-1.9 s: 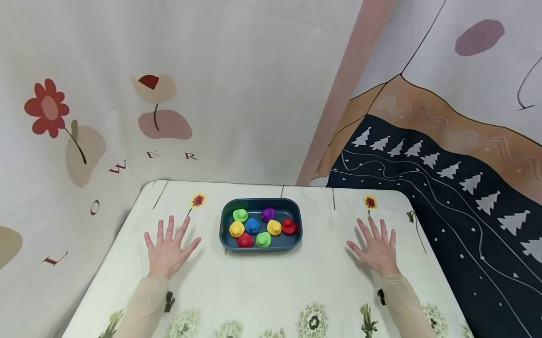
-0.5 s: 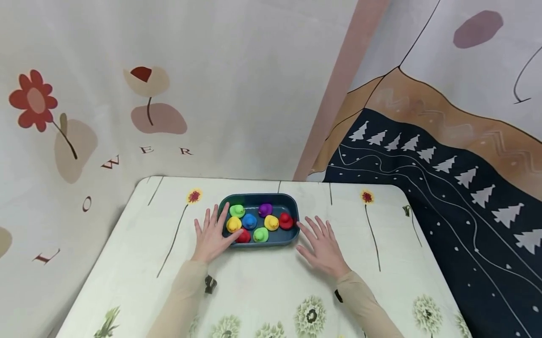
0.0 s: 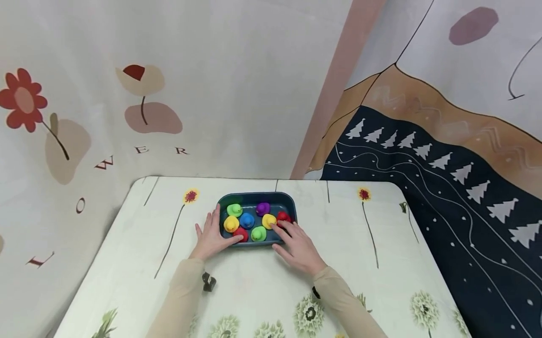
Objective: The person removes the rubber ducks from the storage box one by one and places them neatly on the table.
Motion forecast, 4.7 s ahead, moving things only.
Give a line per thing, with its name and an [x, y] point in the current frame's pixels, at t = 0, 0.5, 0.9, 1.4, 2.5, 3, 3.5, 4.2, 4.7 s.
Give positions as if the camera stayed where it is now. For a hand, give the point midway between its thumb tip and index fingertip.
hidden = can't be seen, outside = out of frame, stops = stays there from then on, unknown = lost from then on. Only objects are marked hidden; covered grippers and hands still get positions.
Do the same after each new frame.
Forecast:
green rubber duck: [258, 234] [258, 234] [258, 234] [256, 234] [263, 225] [275, 225] [286, 220] [307, 218] [318, 214]
right hand: [264, 236] [249, 233] [246, 233] [246, 235] [256, 224] [267, 223] [279, 219] [301, 217] [312, 212]

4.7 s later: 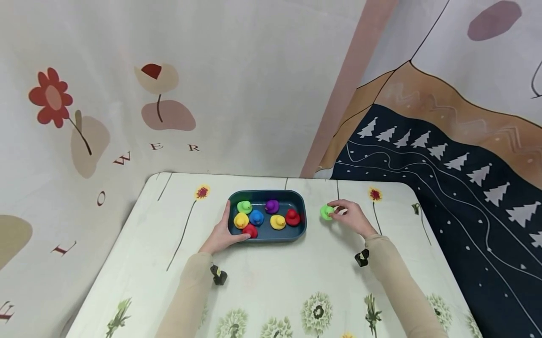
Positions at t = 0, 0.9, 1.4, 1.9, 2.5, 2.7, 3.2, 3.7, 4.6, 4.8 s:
right hand: [321, 210] [324, 204] [324, 204] [329, 199] [316, 203] [309, 207] [292, 215] [279, 215] [264, 220] [262, 222]

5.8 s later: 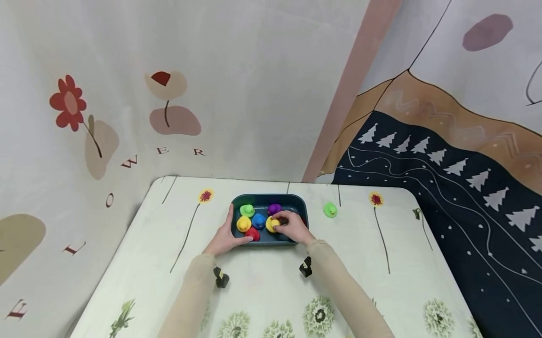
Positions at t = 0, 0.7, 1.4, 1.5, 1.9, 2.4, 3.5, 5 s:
yellow rubber duck: [273, 224] [282, 222] [304, 220] [308, 219] [319, 219] [337, 223] [347, 216] [346, 212]
right hand: [264, 224] [275, 221] [298, 219] [302, 218] [314, 218] [331, 221] [342, 213] [341, 208]

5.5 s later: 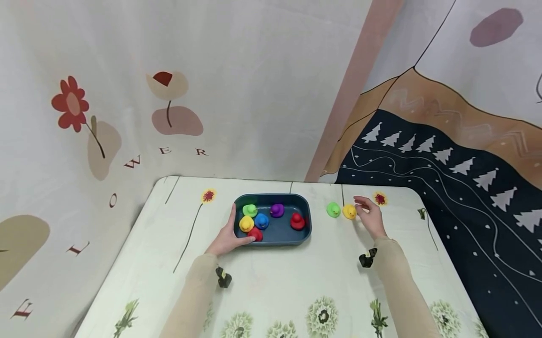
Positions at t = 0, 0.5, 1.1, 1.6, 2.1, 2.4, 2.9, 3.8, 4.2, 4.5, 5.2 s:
red rubber duck: [255, 234] [255, 234] [255, 234] [255, 234] [255, 234] [255, 234] [255, 234] [255, 233] [256, 232] [256, 231] [272, 226]
right hand: [350, 201] [338, 199] [312, 203] [293, 210] [275, 220] [265, 228] [250, 233] [245, 236] [246, 233] [247, 231] [263, 227]

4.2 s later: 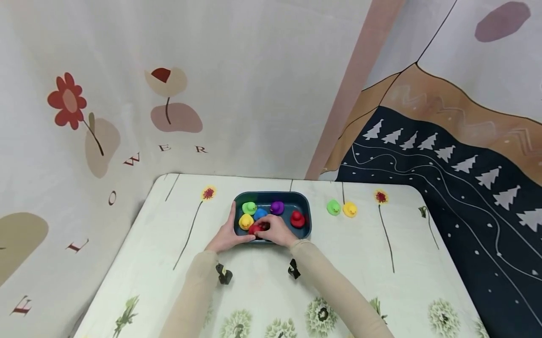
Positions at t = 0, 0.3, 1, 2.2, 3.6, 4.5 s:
red rubber duck: [256, 230] [256, 229] [272, 224] [302, 227] [354, 213] [367, 209]
right hand: [246, 231] [247, 229] [263, 225] [295, 226] [351, 211] [364, 208]

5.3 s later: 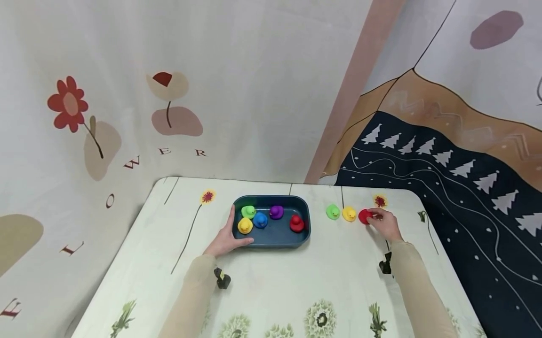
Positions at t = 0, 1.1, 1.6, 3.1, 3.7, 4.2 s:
right hand: [362, 215] [352, 217] [319, 224] [273, 217] [269, 209] [264, 212]

